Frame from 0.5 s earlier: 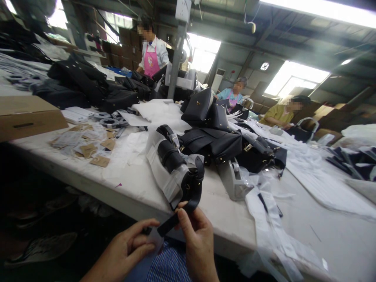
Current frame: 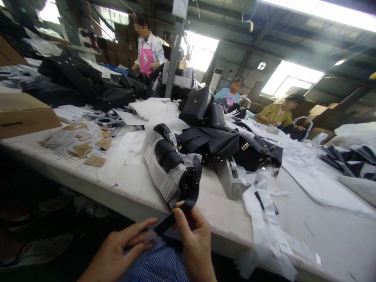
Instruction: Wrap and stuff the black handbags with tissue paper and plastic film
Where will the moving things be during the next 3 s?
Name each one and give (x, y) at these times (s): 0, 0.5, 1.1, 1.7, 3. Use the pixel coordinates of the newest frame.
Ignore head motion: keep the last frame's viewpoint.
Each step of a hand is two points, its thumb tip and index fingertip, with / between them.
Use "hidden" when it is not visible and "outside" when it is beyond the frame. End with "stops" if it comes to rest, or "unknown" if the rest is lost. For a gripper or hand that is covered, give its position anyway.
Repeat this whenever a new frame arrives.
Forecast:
black handbag with strap, partly wrapped in tissue: (172, 166) (171, 166) (170, 165) (170, 164) (160, 161)
clear plastic strap sleeve: (143, 255) (143, 256) (160, 239) (182, 233) (164, 235)
left hand: (152, 240)/(158, 220) (152, 242)/(158, 217) (170, 226)/(175, 209) (190, 207)/(185, 195) (165, 197)/(165, 197)
right hand: (176, 210)/(173, 207) (174, 213)/(172, 209) (173, 215)/(168, 212) (199, 214)/(190, 206) (168, 197)/(163, 203)

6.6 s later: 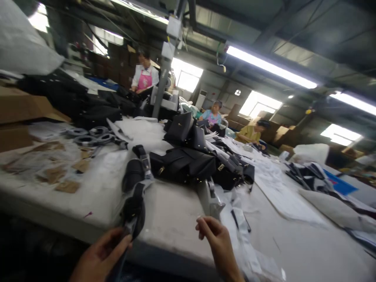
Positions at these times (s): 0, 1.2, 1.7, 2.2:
clear plastic strap sleeve: (122, 252) (118, 255) (119, 261) (118, 267)
left hand: (130, 236)/(129, 234) (126, 237)/(130, 240) (128, 242)/(133, 243) (133, 245)/(128, 242)
right hand: (197, 219)/(195, 224) (126, 226)/(121, 236) (129, 231)/(126, 244) (122, 229)/(134, 213)

